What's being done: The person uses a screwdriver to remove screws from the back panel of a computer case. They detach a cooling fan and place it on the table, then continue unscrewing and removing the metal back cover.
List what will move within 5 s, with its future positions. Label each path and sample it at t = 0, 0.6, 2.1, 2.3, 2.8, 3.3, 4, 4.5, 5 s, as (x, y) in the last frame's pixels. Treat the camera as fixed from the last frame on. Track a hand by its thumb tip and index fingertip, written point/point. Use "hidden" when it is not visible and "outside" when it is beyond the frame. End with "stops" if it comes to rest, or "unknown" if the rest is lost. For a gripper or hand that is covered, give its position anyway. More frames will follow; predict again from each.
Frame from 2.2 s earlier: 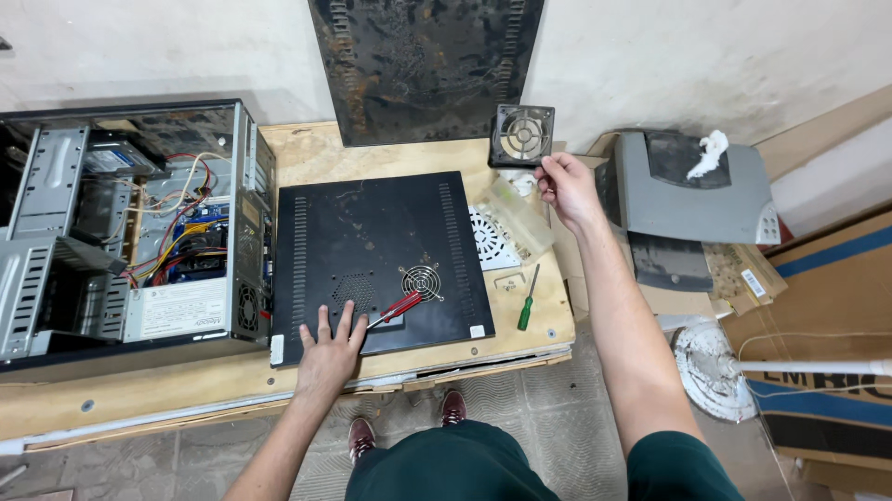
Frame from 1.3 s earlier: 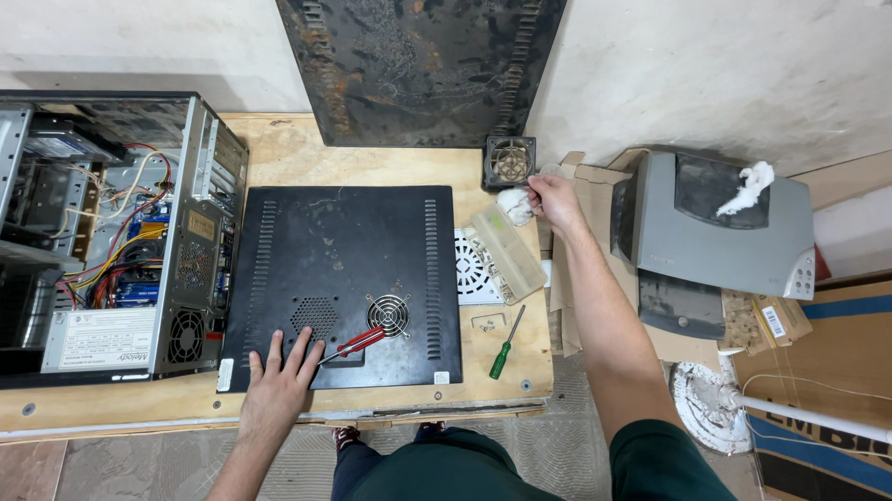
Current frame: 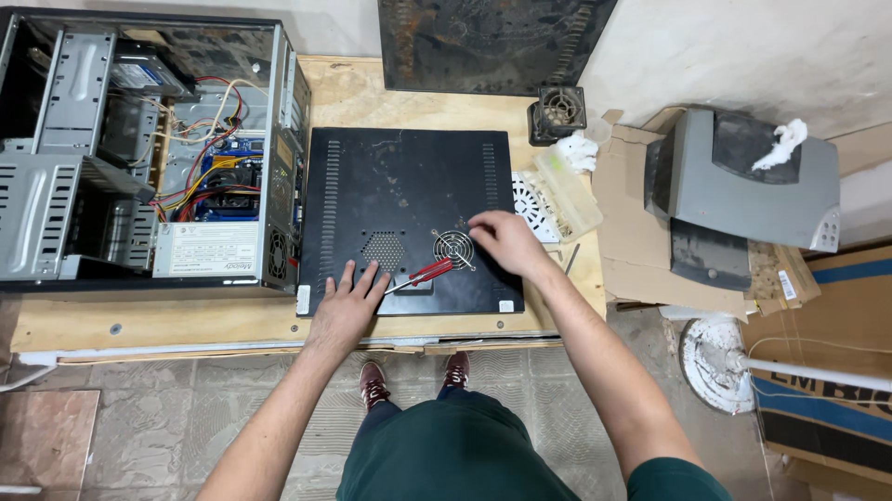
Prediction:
red-handled screwdriver: (424, 274) (431, 267) (507, 228) (508, 229) (493, 232) (489, 239) (493, 234) (492, 236) (489, 243)
left hand: (360, 305)/(386, 278) (383, 291)/(384, 286) (485, 259)/(487, 257) (483, 260)/(485, 258) (496, 249)/(501, 231) (489, 245)/(488, 240) (485, 244)/(491, 235) (487, 246)/(486, 242) (491, 255)/(481, 244)
right hand: (474, 230)/(467, 222) (448, 267)/(446, 249) (498, 226)/(508, 204) (497, 228)/(507, 205) (491, 231)/(500, 232) (484, 247)/(499, 242) (481, 232)/(516, 237) (495, 239)/(510, 243) (493, 252)/(503, 244)

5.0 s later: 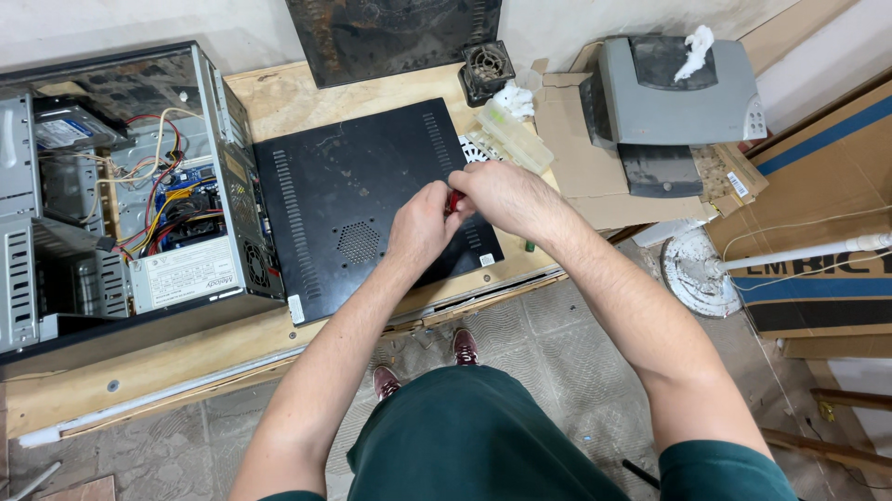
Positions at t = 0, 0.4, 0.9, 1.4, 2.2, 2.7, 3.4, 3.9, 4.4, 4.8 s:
left hand: (459, 216)/(447, 208) (465, 215)/(460, 205) (464, 213)/(450, 209) (454, 204)/(461, 195) (462, 215)/(458, 193) (467, 211)/(452, 205) (463, 214)/(446, 204) (455, 215)/(455, 206) (459, 207)/(461, 193) (460, 212)/(455, 196)
right hand: (458, 208)/(466, 199) (452, 192)/(474, 196) (459, 208)/(470, 199) (443, 195)/(479, 199) (462, 192)/(478, 190) (463, 205)/(467, 200) (455, 210)/(456, 205) (458, 203)/(460, 195) (469, 195)/(461, 188) (461, 202)/(458, 188)

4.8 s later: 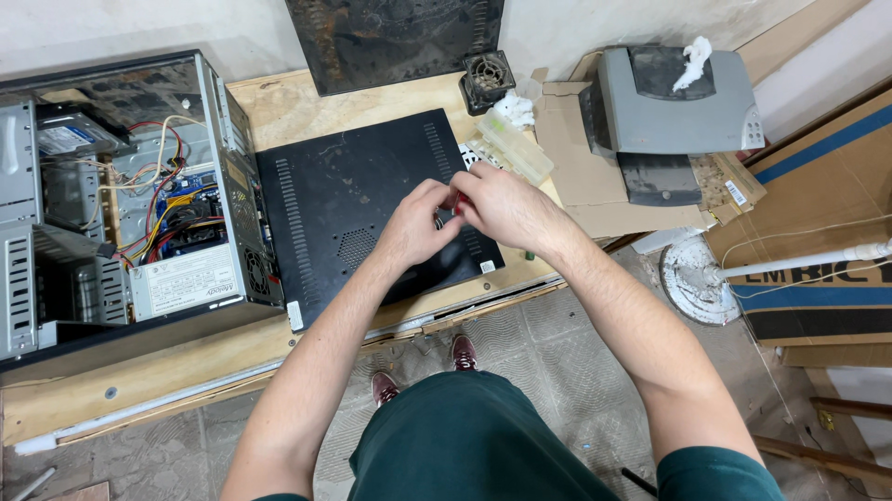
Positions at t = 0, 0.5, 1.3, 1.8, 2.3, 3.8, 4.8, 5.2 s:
red-handled screwdriver: (456, 205) (459, 208) (511, 201) (589, 208) (597, 205) (422, 205) (400, 209) (404, 216)
left hand: (461, 220)/(456, 204) (462, 224)/(462, 202) (460, 243)/(461, 231) (504, 225)/(503, 223) (510, 215)/(509, 213) (415, 226)/(421, 210) (395, 245)/(383, 222) (392, 258)/(375, 232)
right hand: (462, 209)/(459, 196) (466, 212)/(466, 199) (523, 194)/(519, 182) (605, 205)/(602, 191) (611, 203)/(606, 192) (411, 208)/(409, 196) (400, 197)/(390, 209) (406, 211)/(418, 225)

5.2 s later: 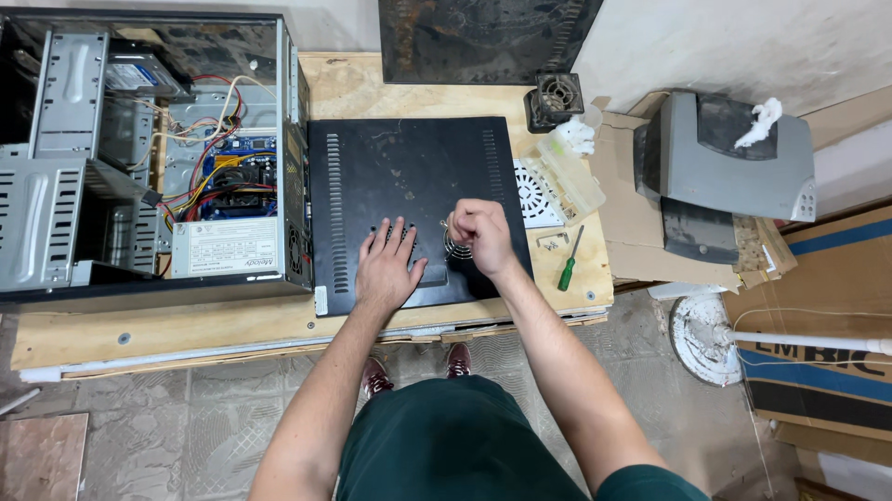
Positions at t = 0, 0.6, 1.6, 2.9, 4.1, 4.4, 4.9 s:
right hand: (458, 218)/(466, 234) (453, 210)/(458, 232) (459, 184)/(446, 195) (451, 199)/(447, 213) (437, 216)/(465, 225) (463, 238)/(468, 234) (455, 228)/(474, 221)

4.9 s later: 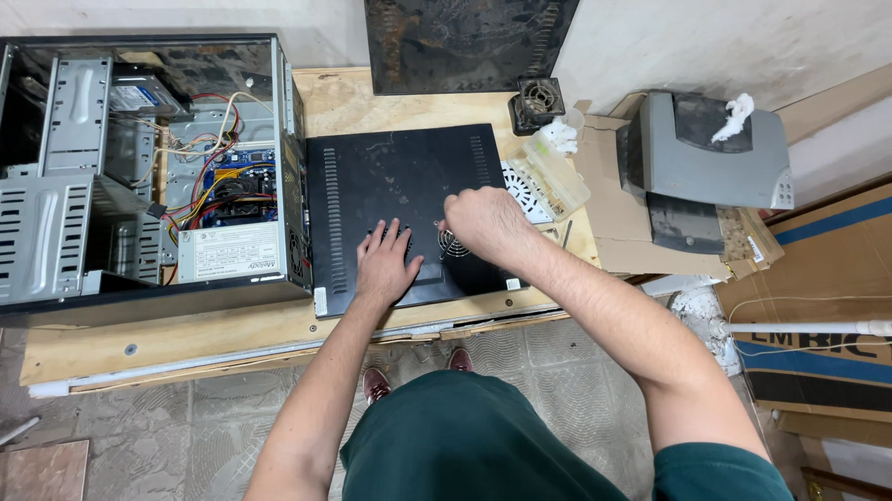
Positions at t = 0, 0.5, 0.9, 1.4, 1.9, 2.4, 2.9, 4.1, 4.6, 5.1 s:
red-handled screwdriver: (443, 225) (443, 218) (443, 219) (447, 218) (453, 217) (456, 218) (472, 225) (595, 242) (616, 237) (556, 181)
left hand: (421, 256)/(409, 231) (445, 227)/(456, 221) (453, 236)/(452, 223) (452, 233)/(446, 223) (454, 232)/(447, 221) (458, 238)/(451, 227) (435, 264)/(440, 243) (527, 244)/(525, 242) (541, 223)/(538, 224) (523, 201)/(529, 195)
right hand: (444, 222)/(462, 215) (433, 230)/(446, 197) (448, 223)/(455, 214) (446, 224)/(459, 217) (449, 225)/(466, 210) (456, 231)/(469, 211) (476, 230)/(476, 219) (600, 244)/(599, 235) (627, 236)/(626, 227) (547, 184)/(552, 177)

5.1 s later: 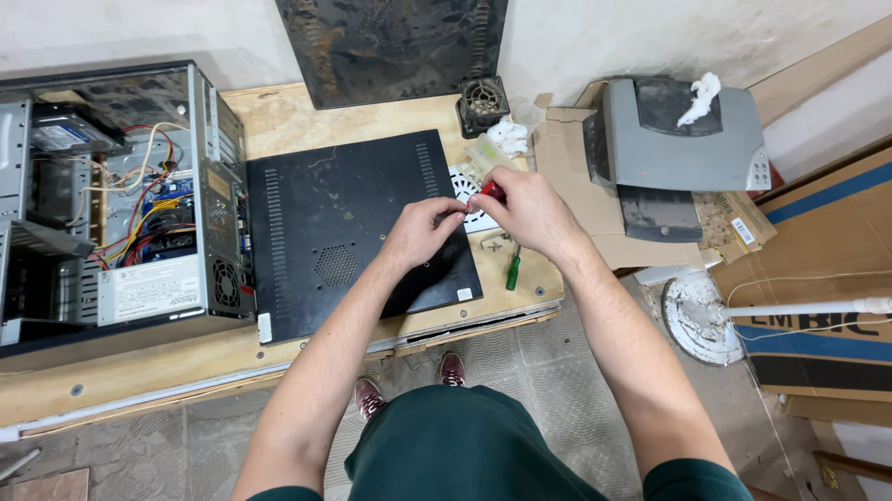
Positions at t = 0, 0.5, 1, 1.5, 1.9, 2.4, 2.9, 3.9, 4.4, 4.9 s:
red-handled screwdriver: (485, 195) (436, 184) (434, 184) (429, 183) (428, 183) (422, 191) (415, 199) (427, 191) (439, 195) (436, 194)
left hand: (461, 215)/(468, 208) (426, 206)/(432, 199) (426, 207)/(431, 202) (422, 206)/(426, 202) (423, 207)/(428, 203) (423, 209)/(425, 204) (422, 210)/(421, 205) (428, 183)/(418, 181) (438, 192)/(436, 183) (432, 181)/(420, 179)
right hand: (475, 199)/(482, 191) (425, 187)/(436, 182) (422, 187)/(435, 184) (417, 188)/(432, 185) (415, 188)/(433, 186) (416, 201)/(424, 190) (412, 207)/(412, 193) (419, 211)/(425, 200) (421, 210)/(420, 211) (426, 205)/(429, 203)

